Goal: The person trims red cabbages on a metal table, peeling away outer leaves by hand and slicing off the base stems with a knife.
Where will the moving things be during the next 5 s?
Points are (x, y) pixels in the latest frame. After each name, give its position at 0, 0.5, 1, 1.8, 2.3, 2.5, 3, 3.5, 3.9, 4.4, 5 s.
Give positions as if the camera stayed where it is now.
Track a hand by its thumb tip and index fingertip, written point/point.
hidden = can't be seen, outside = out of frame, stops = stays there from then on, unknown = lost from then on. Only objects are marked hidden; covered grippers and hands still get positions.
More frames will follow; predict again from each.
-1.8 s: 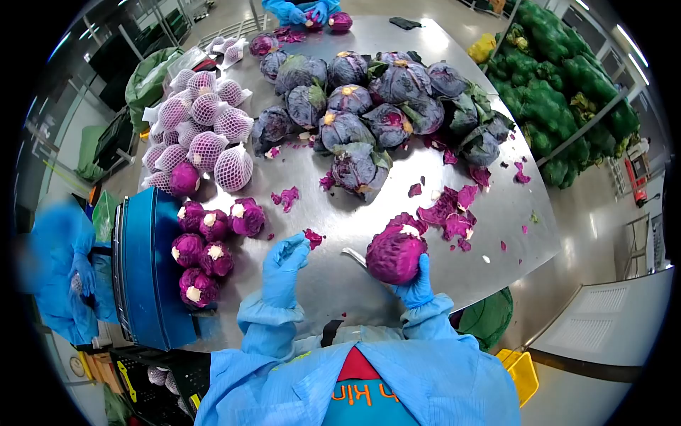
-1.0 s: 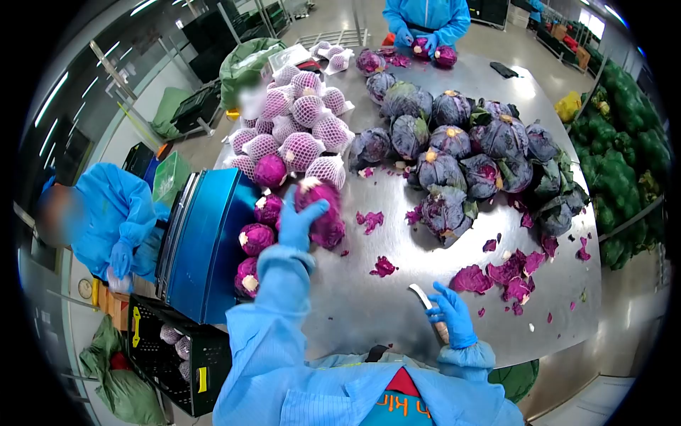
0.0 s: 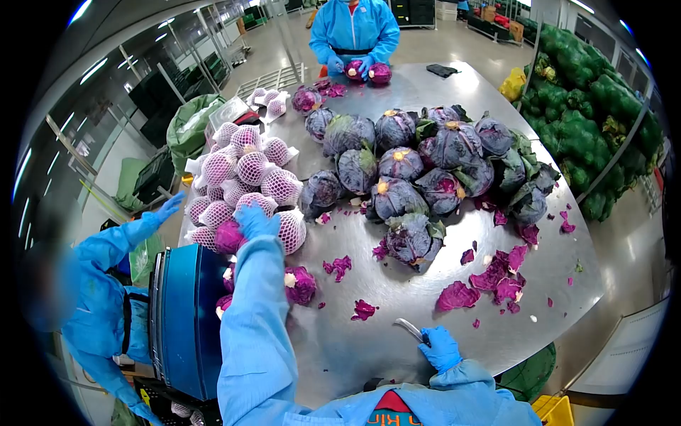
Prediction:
small knife: (415, 332) (423, 331) (458, 304) (504, 263) (470, 249) (464, 262) (539, 340) (488, 334) (504, 331) (458, 327) (426, 282)
small red cabbage: (321, 192) (323, 182) (329, 215) (401, 292) (401, 292) (401, 292) (401, 292) (401, 292) (401, 292) (401, 292) (406, 289)
pile of purple leaf scraps: (502, 277) (502, 277) (502, 277) (502, 277) (478, 272) (475, 283) (534, 342) hidden hidden hidden hidden
left hand: (280, 218)/(255, 201) (336, 197)/(309, 167) (342, 225)/(317, 194) (340, 228)/(334, 216) (373, 358)/(378, 339) (409, 367)/(413, 348) (485, 362)/(491, 347) (369, 349)/(351, 334) (459, 349)/(464, 338) (408, 368)/(410, 354) (418, 291)/(402, 269)
right hand: (418, 347)/(424, 334) (426, 343)/(429, 333) (455, 305)/(452, 298) (496, 279)/(504, 265) (472, 267)/(479, 250) (468, 281)/(474, 263) (534, 355)/(543, 340) (483, 340)/(481, 329) (493, 334)/(492, 326) (452, 331)/(446, 324) (422, 303)/(425, 285)

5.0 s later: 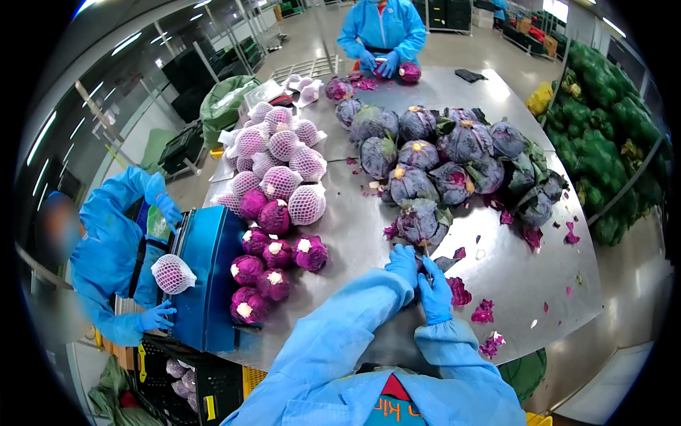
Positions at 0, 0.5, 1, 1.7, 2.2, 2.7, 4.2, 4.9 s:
small knife: (427, 259) (446, 264) (448, 272) (446, 267) (445, 264) (413, 306) (492, 301) (465, 311)
small red cabbage: (410, 268) (406, 285) (430, 290) (414, 299) (395, 299) (399, 297) (402, 305) (425, 320)
bunch of dark outer leaves: hidden (466, 261) (476, 264) (476, 264) (468, 273) (462, 276) (506, 316) hidden
left hand: (421, 272)/(408, 250) (412, 300)/(400, 260) (436, 308)/(438, 268) (428, 300)/(416, 280) (405, 318)/(396, 279) (410, 313)/(398, 273) (414, 319)/(393, 284) (431, 340)/(429, 297)
right hand: (421, 278)/(426, 262) (443, 280)/(445, 271) (439, 284)/(448, 282) (432, 289)/(436, 277) (439, 279)/(444, 269) (414, 322)/(417, 317) (493, 318)/(496, 304) (465, 326)/(467, 318)

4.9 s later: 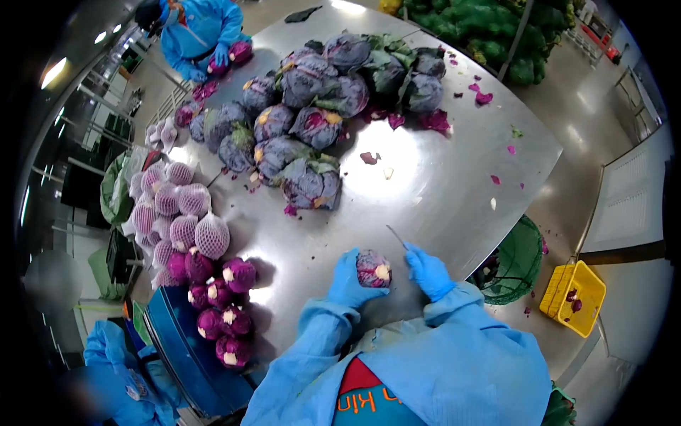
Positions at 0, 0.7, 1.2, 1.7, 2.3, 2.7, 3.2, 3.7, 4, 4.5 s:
small knife: (401, 241) (385, 244) (374, 246) hidden hidden hidden hidden hidden hidden hidden
small red cabbage: (371, 269) (370, 266) (363, 272) (335, 263) (353, 259) (356, 253) (363, 252) (342, 269) (361, 260) (365, 265)
large purple cabbage leaf: hidden hidden hidden (467, 248) (475, 249) (475, 249) (475, 249) (475, 249) (515, 234) hidden
left hand: (384, 290)/(355, 249) (390, 279)/(349, 253) (379, 286)/(342, 259) (341, 274)/(315, 249) (368, 275)/(335, 240) (371, 266)/(345, 241) (376, 265)/(343, 239) (352, 275)/(324, 260) (377, 274)/(345, 245) (377, 277)/(348, 239)
right hand: (409, 256)/(411, 244) (383, 262)/(382, 250) (374, 253)/(380, 251) (478, 232)/(490, 225) (366, 256)/(368, 241) (364, 257)/(363, 237) (364, 236)/(364, 235) (442, 240)/(444, 242) (459, 235)/(471, 220) (359, 246)/(366, 245)

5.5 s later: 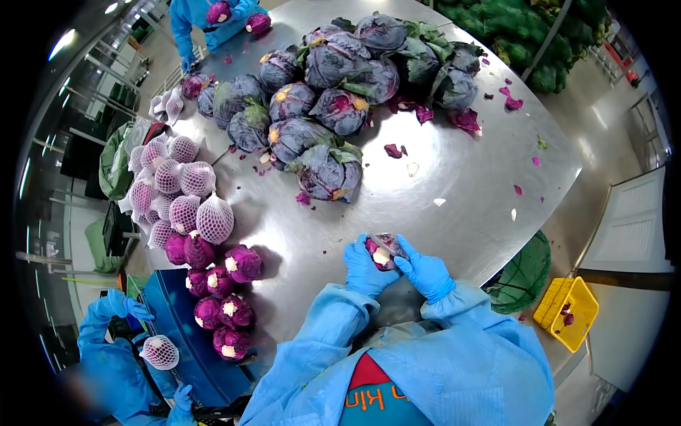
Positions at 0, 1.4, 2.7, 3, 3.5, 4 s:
small knife: (385, 247) hidden hidden (368, 242) (359, 231) (364, 204)
small red cabbage: (384, 251) (374, 271) (354, 250) (360, 244) (358, 240) (365, 240)
purple cabbage leaf: hidden (437, 255) (464, 230) stops
left hand: (399, 269)/(367, 237) (381, 288)/(356, 251) (367, 273)/(347, 231) (375, 262)/(348, 224) (374, 259)/(345, 227) (381, 266)/(348, 226)
right hand: (395, 262)/(402, 237) (455, 241)/(457, 243) (459, 234)/(459, 226) (378, 255)/(382, 235) (367, 242)/(366, 220) (369, 213)/(372, 218)

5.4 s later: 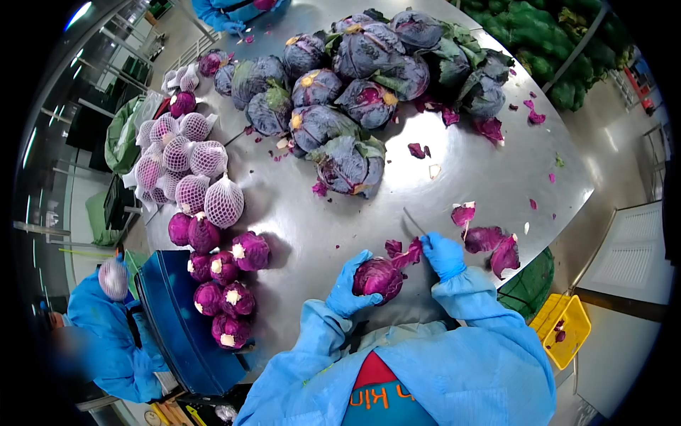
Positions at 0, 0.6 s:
small knife: (418, 227) (376, 251)
left hand: (382, 298)/(365, 254) (391, 293)/(381, 250)
right hand: (424, 239)/(431, 239) (390, 271)/(393, 260)

